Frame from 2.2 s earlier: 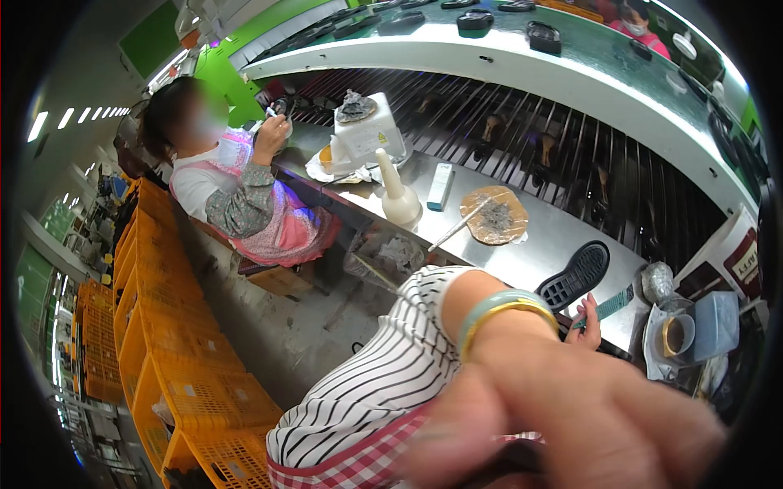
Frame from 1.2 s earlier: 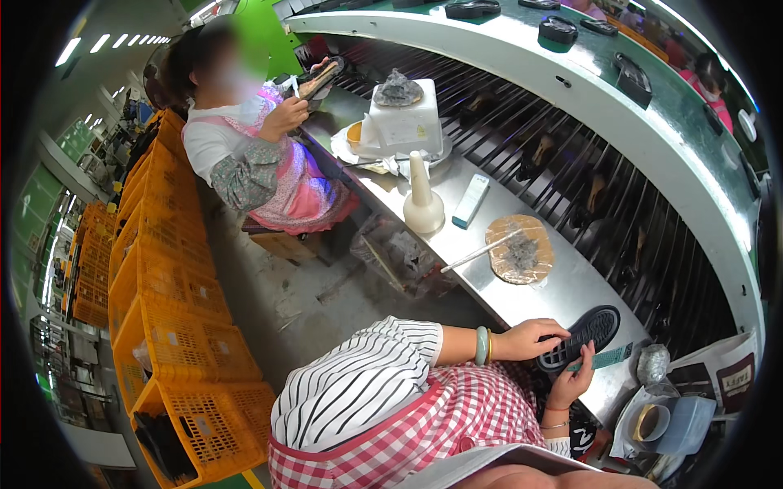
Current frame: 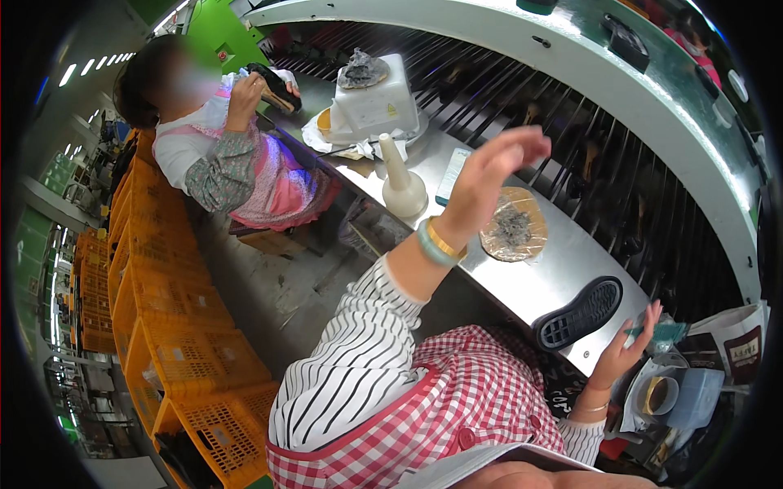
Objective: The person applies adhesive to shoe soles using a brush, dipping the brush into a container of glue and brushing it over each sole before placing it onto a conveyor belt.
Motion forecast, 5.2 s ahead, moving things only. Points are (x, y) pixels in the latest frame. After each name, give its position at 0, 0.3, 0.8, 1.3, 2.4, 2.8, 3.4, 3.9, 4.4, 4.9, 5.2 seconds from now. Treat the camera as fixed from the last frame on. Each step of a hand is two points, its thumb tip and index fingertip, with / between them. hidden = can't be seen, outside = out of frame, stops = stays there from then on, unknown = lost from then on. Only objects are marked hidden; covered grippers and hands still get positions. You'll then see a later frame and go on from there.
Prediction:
black rubber shoe sole: (580, 313) (580, 313) (580, 312) (581, 312) (575, 311) (575, 311) (580, 310) (579, 314) (584, 318) (612, 341) (622, 347)
green-handled glue brush: (656, 331) (616, 333) (601, 337) (602, 336) (645, 338) (636, 298) (624, 321) (614, 339) (668, 410) stops
left hand: (519, 156)/(539, 139) (554, 283)/(569, 275) (551, 324)/(563, 324) (550, 324)/(562, 324) (536, 225)/(554, 214) (565, 250)/(579, 256) (550, 329)/(558, 337) (558, 307)/(559, 293) (567, 325)/(567, 309) (596, 344)/(612, 332) (618, 324)/(624, 338)
right hand: (632, 321)/(649, 304) (591, 328)/(604, 311) (573, 338)/(584, 320) (573, 338)/(584, 320) (620, 329)/(635, 314) (607, 292)/(621, 273) unknown

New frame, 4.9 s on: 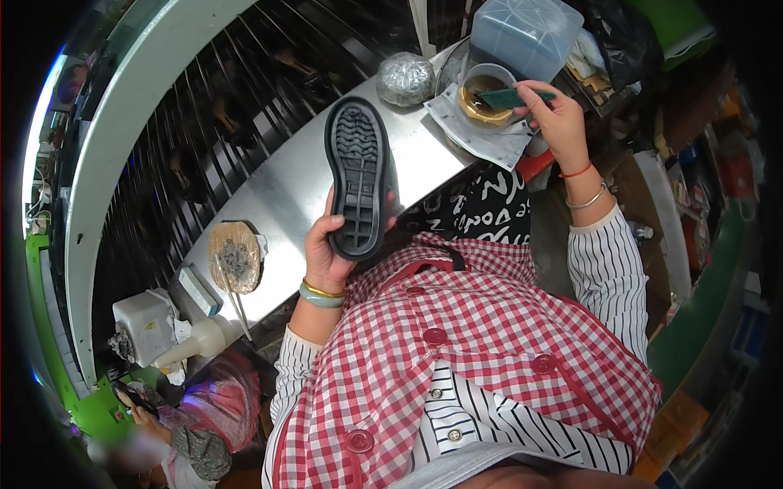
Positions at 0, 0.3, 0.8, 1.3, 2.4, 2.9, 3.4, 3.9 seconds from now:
black rubber shoe sole: (358, 178) (376, 161) (369, 171) (360, 171) (385, 236) (374, 231) (334, 175) (358, 180)
green-handled glue brush: (514, 98) (518, 94) (452, 142) (399, 192) (331, 237) (406, 203) (528, 99) (499, 119)
left hand: (342, 216)/(355, 171) (329, 177)/(369, 153) (312, 193)/(365, 167) (303, 198)/(360, 169) (306, 189)/(376, 191) (294, 190)/(364, 210) (262, 206)/(313, 181) (315, 214)/(361, 197)
right hand: (527, 87)/(519, 82) (529, 86)/(522, 81) (486, 118)/(468, 119) (414, 175)/(400, 175) (316, 230)/(325, 233) (401, 191)/(402, 197) (541, 87)/(531, 85) (528, 105)/(511, 105)

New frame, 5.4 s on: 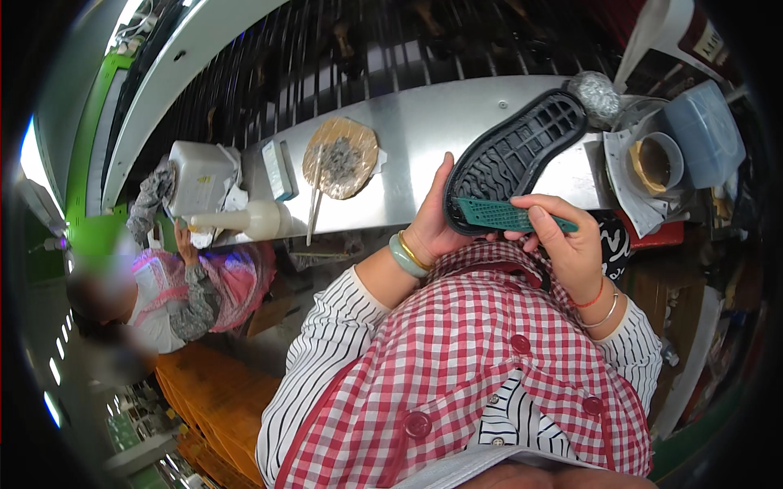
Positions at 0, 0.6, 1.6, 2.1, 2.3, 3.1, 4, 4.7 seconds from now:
black rubber shoe sole: (514, 156) (457, 191) (455, 180) (460, 134) (437, 118) (454, 161) (449, 193) (478, 197)
green-handled glue brush: (511, 216) (442, 189) (552, 158) (560, 145) (532, 159) (579, 131) (514, 144) (564, 140)
left hand: (440, 152)/(502, 166) (412, 150)/(451, 173) (407, 139)/(437, 166) (438, 166)/(464, 136) (451, 181)/(442, 119) (426, 179)/(457, 147) (394, 187)/(458, 181) (438, 202)/(483, 193)
right hand: (535, 210)/(515, 199) (443, 172)/(438, 179) (558, 145)/(546, 150) (579, 136)/(557, 127) (555, 152)/(540, 143) (611, 128)/(594, 123) (516, 145)/(507, 138) (572, 138)/(564, 128)

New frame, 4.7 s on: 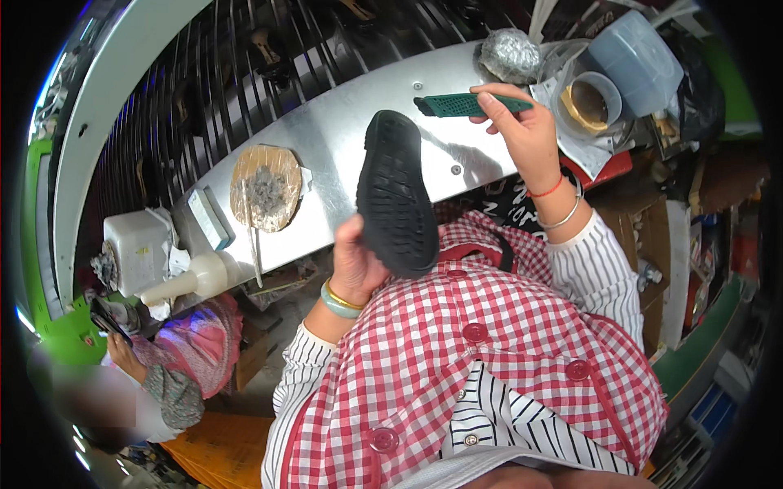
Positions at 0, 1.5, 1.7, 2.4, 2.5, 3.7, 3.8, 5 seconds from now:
green-handled glue brush: (473, 105) (603, 140) (606, 132) (605, 118) (598, 112) (441, 156) (445, 163) (445, 162)
black rubber shoe sole: hidden hidden hidden hidden outside (405, 136) (401, 132) (414, 137)
left hand: (354, 210)/(402, 185) outside unknown
right hand: (481, 101)/(470, 94) (635, 158)/(623, 135) (637, 147)/(624, 125) (633, 136)/(618, 123) (633, 135)/(618, 120) (458, 156)/(444, 146) (462, 164)/(445, 156) (446, 183)/(443, 164)

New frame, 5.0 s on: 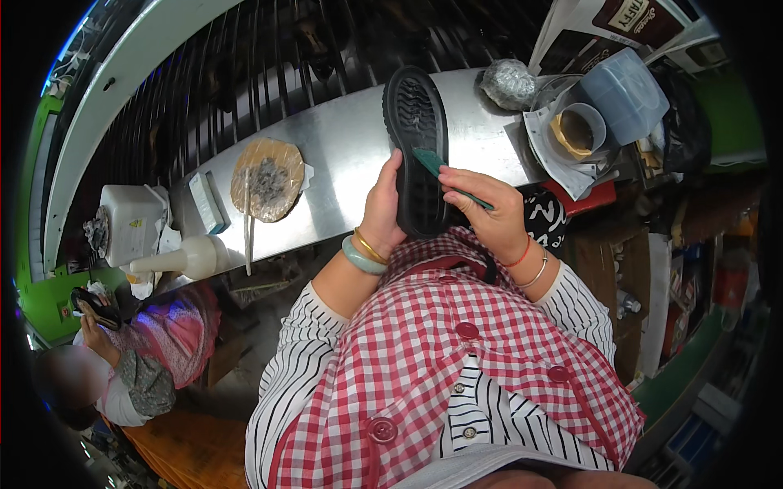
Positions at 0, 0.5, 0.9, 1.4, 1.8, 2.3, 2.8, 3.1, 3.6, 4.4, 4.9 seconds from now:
green-handled glue brush: (449, 177) (450, 205) (493, 175) (469, 163) (465, 149) (477, 150) (537, 146) (609, 145) (591, 147) (500, 170) (473, 206)
black rubber shoe sole: (417, 152) (410, 139) (420, 136) (421, 139) (410, 145) (404, 139) (395, 124) (437, 128) (439, 143) stops
left hand: (395, 153)/(426, 152) (389, 138)/(427, 139) (405, 140)/(429, 129) (405, 143)/(421, 126) (390, 146)/(419, 140) (380, 138)/(419, 133) (377, 124)/(417, 120) (420, 127)/(464, 131) (416, 139)/(456, 139) (386, 145)/(447, 142) (373, 142)/(438, 135)
right hand: (448, 196)/(446, 179) (454, 214)/(450, 199) (512, 144)/(495, 155) (481, 134)/(470, 143) (480, 125)/(469, 128) (495, 141)/(480, 140) (572, 136)/(552, 136) (622, 139)/(618, 135) (608, 144)/(600, 140) (525, 158)/(505, 156) (493, 194)/(477, 190)

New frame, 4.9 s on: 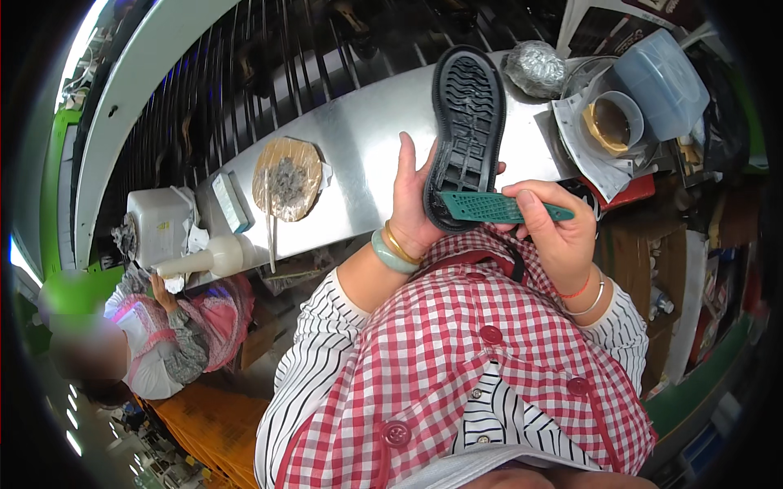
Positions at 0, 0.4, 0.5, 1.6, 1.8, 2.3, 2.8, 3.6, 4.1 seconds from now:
green-handled glue brush: (502, 208) (479, 202) (468, 199) (654, 140) (642, 141) (604, 142) (532, 139) (457, 206) (383, 188)
black rubber shoe sole: (466, 139) (477, 175) (479, 186) (396, 91) (443, 149) (475, 140) (474, 141) (456, 148) (404, 188)
left hand: (396, 136)/(466, 126) (409, 135)/(482, 152) (415, 135)/(488, 162) (367, 136)/(394, 98) (375, 146)/(433, 144) (418, 152)/(478, 154) (421, 161)/(483, 155) (384, 144)/(444, 142) (362, 148)/(410, 178)
right hand: (523, 195)/(506, 190) (485, 170)/(476, 181) (467, 173)/(463, 182) (678, 138)/(663, 130) (658, 138)/(649, 131) (639, 141)/(618, 131) (560, 141)/(535, 124) (481, 187)/(457, 188) (380, 172)/(379, 182)

